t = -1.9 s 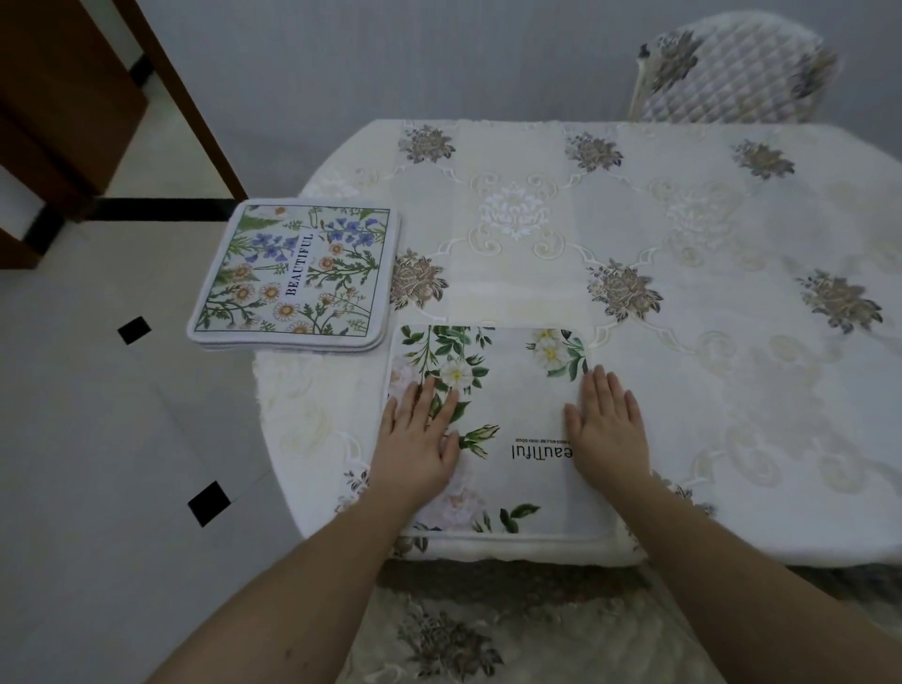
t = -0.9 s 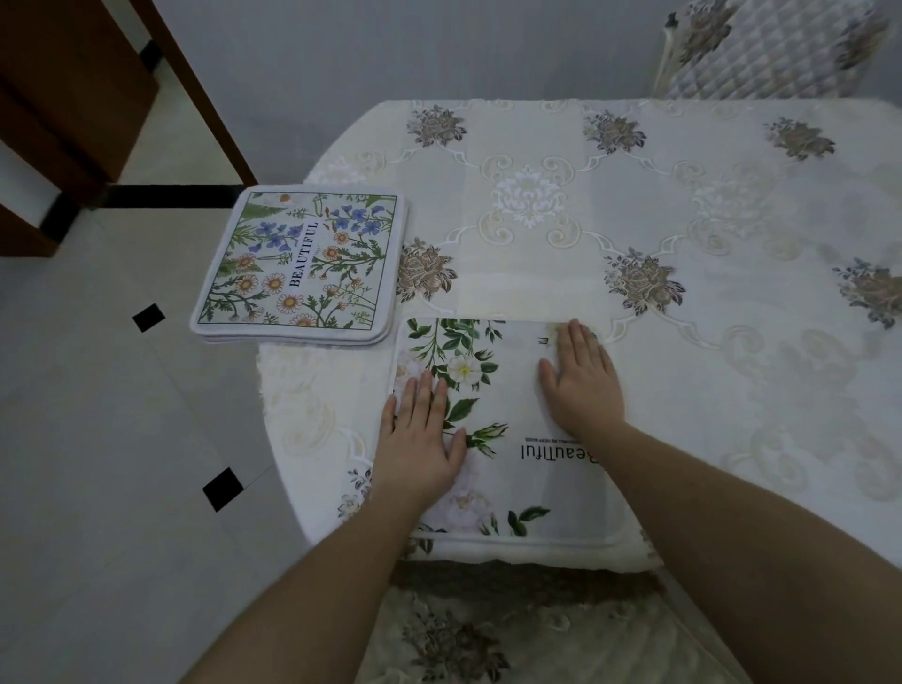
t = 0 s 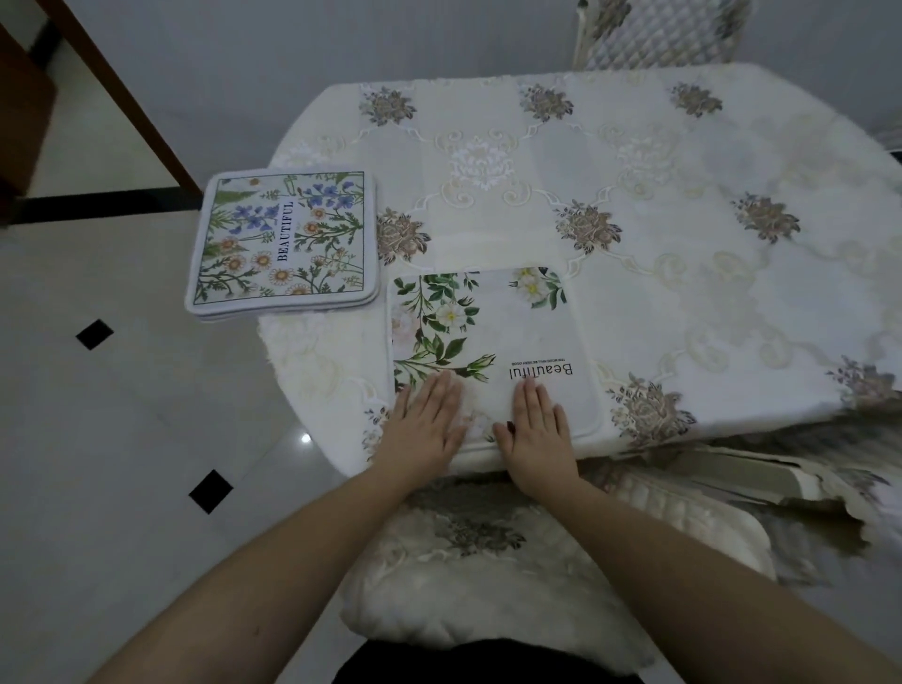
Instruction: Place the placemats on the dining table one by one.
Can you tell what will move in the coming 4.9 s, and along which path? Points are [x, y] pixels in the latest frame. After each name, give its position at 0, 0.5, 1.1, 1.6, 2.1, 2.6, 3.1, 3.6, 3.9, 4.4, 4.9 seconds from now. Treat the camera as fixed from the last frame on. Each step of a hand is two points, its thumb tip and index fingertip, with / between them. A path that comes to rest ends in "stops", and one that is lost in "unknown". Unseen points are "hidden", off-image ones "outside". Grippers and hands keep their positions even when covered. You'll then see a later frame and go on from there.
left hand: [462, 420]/[452, 383] [429, 497]/[444, 441] [449, 573]/[448, 490] outside/[439, 669] outside outside outside outside outside outside outside
right hand: [499, 420]/[523, 384] [497, 466]/[510, 429] [531, 567]/[532, 516] outside/[593, 670] outside outside outside outside outside outside outside

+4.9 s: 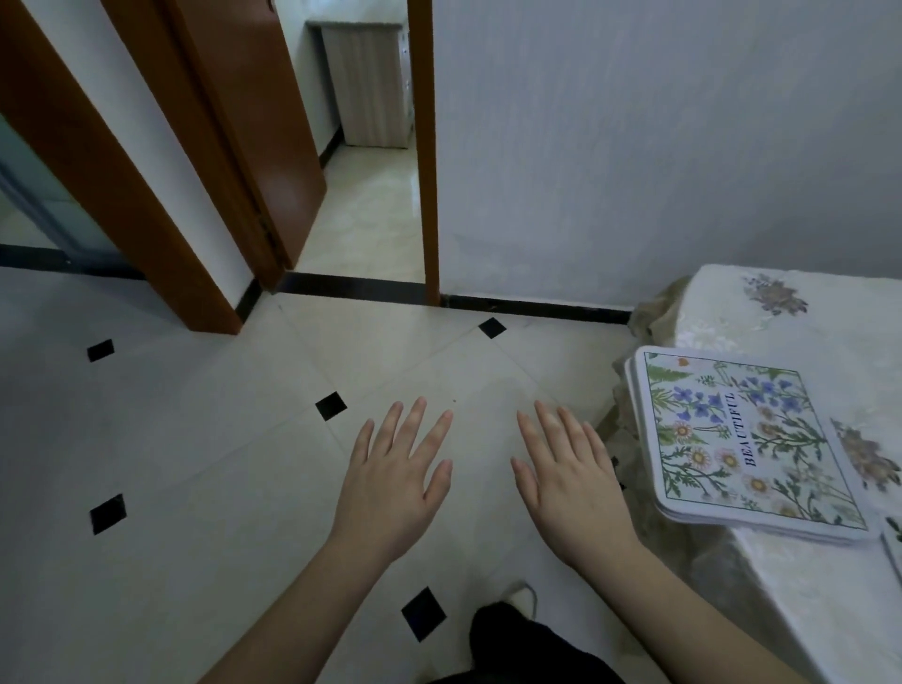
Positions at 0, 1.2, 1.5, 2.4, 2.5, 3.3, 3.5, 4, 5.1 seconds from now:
blue and orange wildflower placemat: [747, 440] [747, 440] [747, 440] [747, 440] [747, 440] [747, 440] [747, 440] [747, 440] [743, 416]
left hand: [442, 460]/[439, 416] [561, 271]/[570, 259] [599, 267]/[617, 259] [736, 365]/[765, 370] [736, 370]/[762, 377] [705, 377]/[741, 398] [699, 389]/[742, 397] [693, 381]/[711, 390] [721, 348]/[754, 341]
right hand: [521, 458]/[530, 421] [603, 293]/[618, 291] [634, 291]/[658, 289] [764, 403]/[801, 427] [758, 409]/[802, 433] [720, 414]/[756, 438] [720, 431]/[758, 454] [736, 448]/[779, 490] [793, 496]/[813, 523]

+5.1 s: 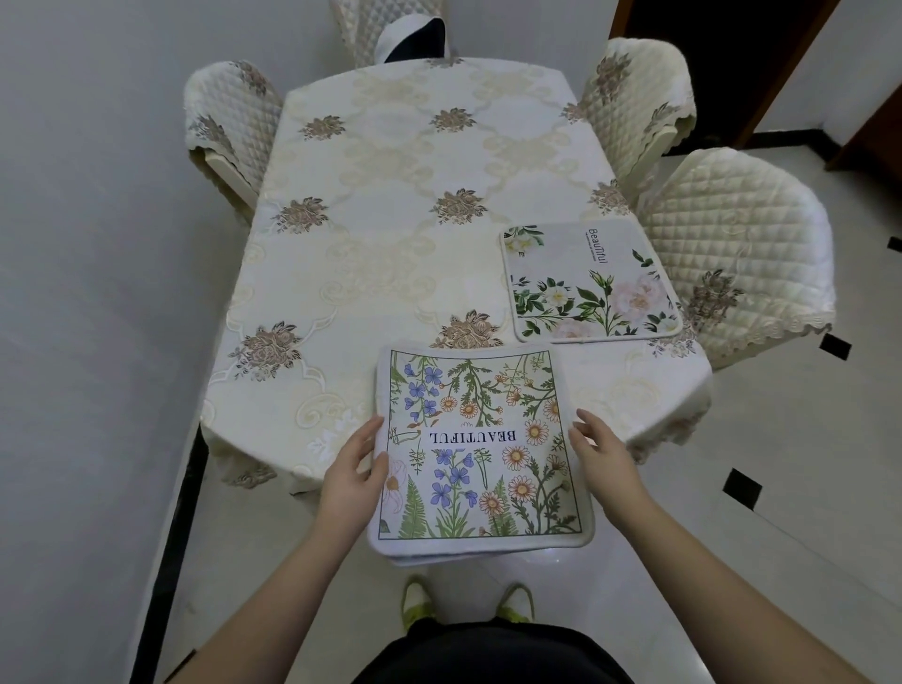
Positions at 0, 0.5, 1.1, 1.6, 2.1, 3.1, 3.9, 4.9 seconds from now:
blue and orange wildflower placemat: [476, 443] [474, 444] [485, 410] [396, 440] [180, 620] outside outside outside
left hand: [386, 452]/[384, 419] [390, 455]/[370, 419] [371, 427]/[353, 388] [270, 498]/[238, 457] outside outside outside outside
right hand: [572, 426]/[578, 407] [555, 445]/[566, 409] [583, 405]/[593, 361] [505, 407]/[506, 356] [306, 529]/[298, 469] outside [29, 439]/[28, 393] [45, 304]/[69, 273]

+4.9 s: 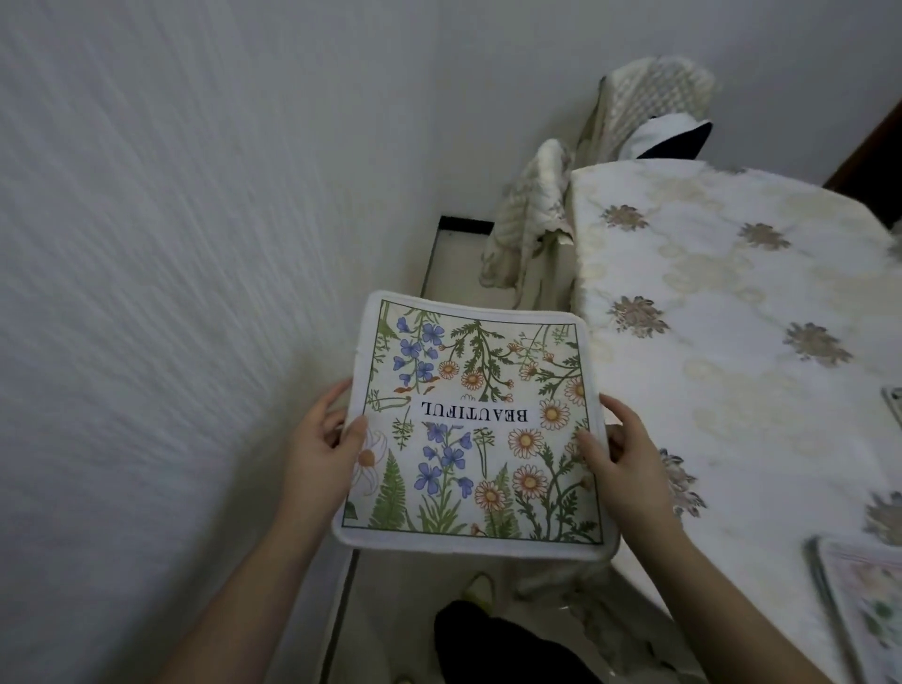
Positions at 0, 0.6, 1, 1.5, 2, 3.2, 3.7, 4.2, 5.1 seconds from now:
blue and orange wildflower placemat: [476, 420] [593, 316] [654, 308] [669, 328] [703, 406] [701, 418] stops
left hand: [365, 419]/[353, 378] [508, 288]/[506, 258] [584, 266]/[592, 243] [625, 275]/[645, 260] [676, 342]/[702, 331] [675, 355]/[695, 355] [675, 356]/[693, 356] [680, 362]/[696, 366] [709, 431]/[744, 436]
right hand: [582, 431]/[598, 397] [673, 356]/[695, 336] [721, 364]/[753, 356] [713, 401]/[751, 409] [729, 490]/[769, 508] [712, 502]/[746, 525] [695, 505]/[730, 523] [704, 447]/[741, 461] [701, 457]/[740, 493]

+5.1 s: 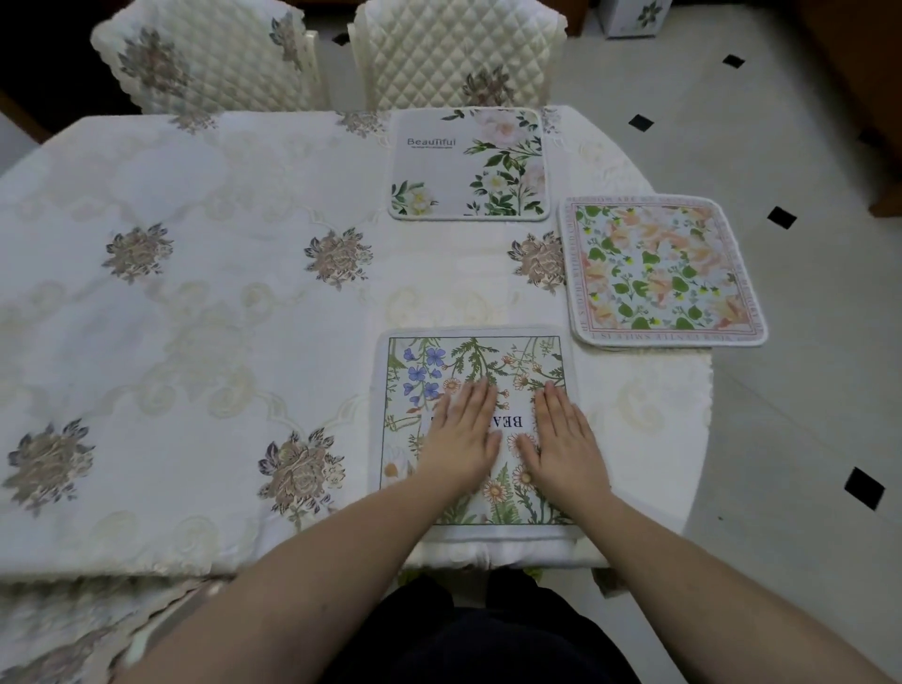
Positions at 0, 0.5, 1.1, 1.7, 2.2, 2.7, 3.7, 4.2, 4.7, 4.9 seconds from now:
left hand: [497, 424]/[488, 380] [412, 419]/[394, 375] [413, 423]/[394, 380] [411, 419]/[393, 376] [444, 477]/[435, 432] [422, 521]/[427, 461] [690, 537]/[656, 480] [817, 523]/[809, 468] outside outside
right hand: [521, 433]/[544, 394] [519, 426]/[536, 387] [431, 361]/[438, 325] [536, 393]/[555, 359] [476, 473]/[495, 436] [500, 517]/[513, 473] [752, 576]/[738, 522] outside outside outside

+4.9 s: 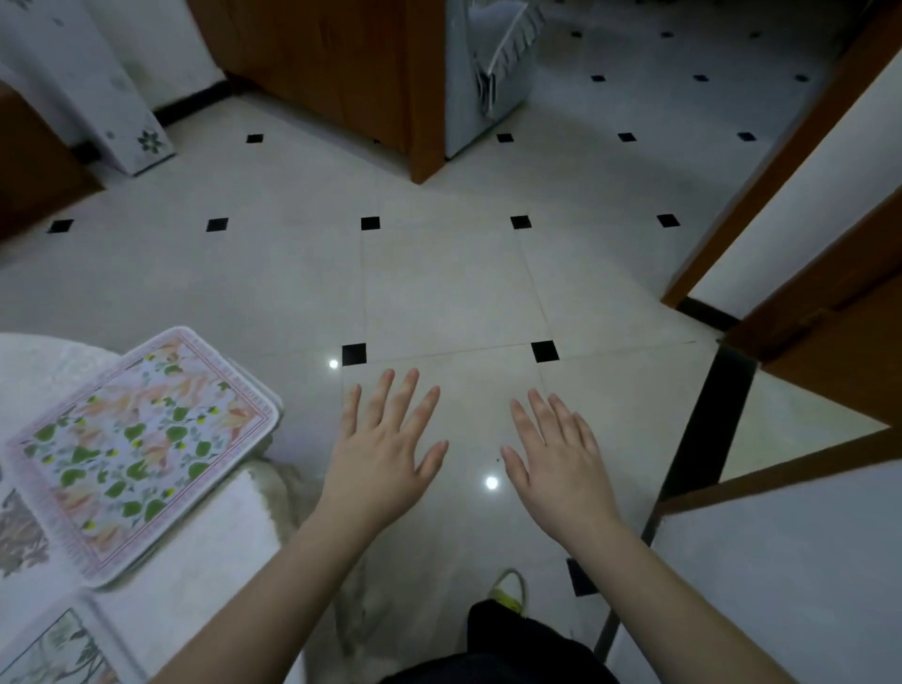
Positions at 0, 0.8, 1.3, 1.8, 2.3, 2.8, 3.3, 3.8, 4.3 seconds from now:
left hand: [438, 442]/[424, 394] [396, 317]/[375, 294] [302, 271]/[285, 259] [248, 238]/[226, 236] [180, 288]/[144, 303] [131, 402]/[96, 434] [173, 457]/[151, 499] [186, 437]/[176, 484] [219, 446]/[190, 481]
right hand: [509, 446]/[521, 410] [465, 302]/[471, 284] [359, 247]/[364, 232] [291, 190]/[283, 185] [208, 209]/[194, 210] [97, 305]/[54, 303] [115, 391]/[70, 407] [117, 374]/[89, 410] [132, 369]/[102, 398]

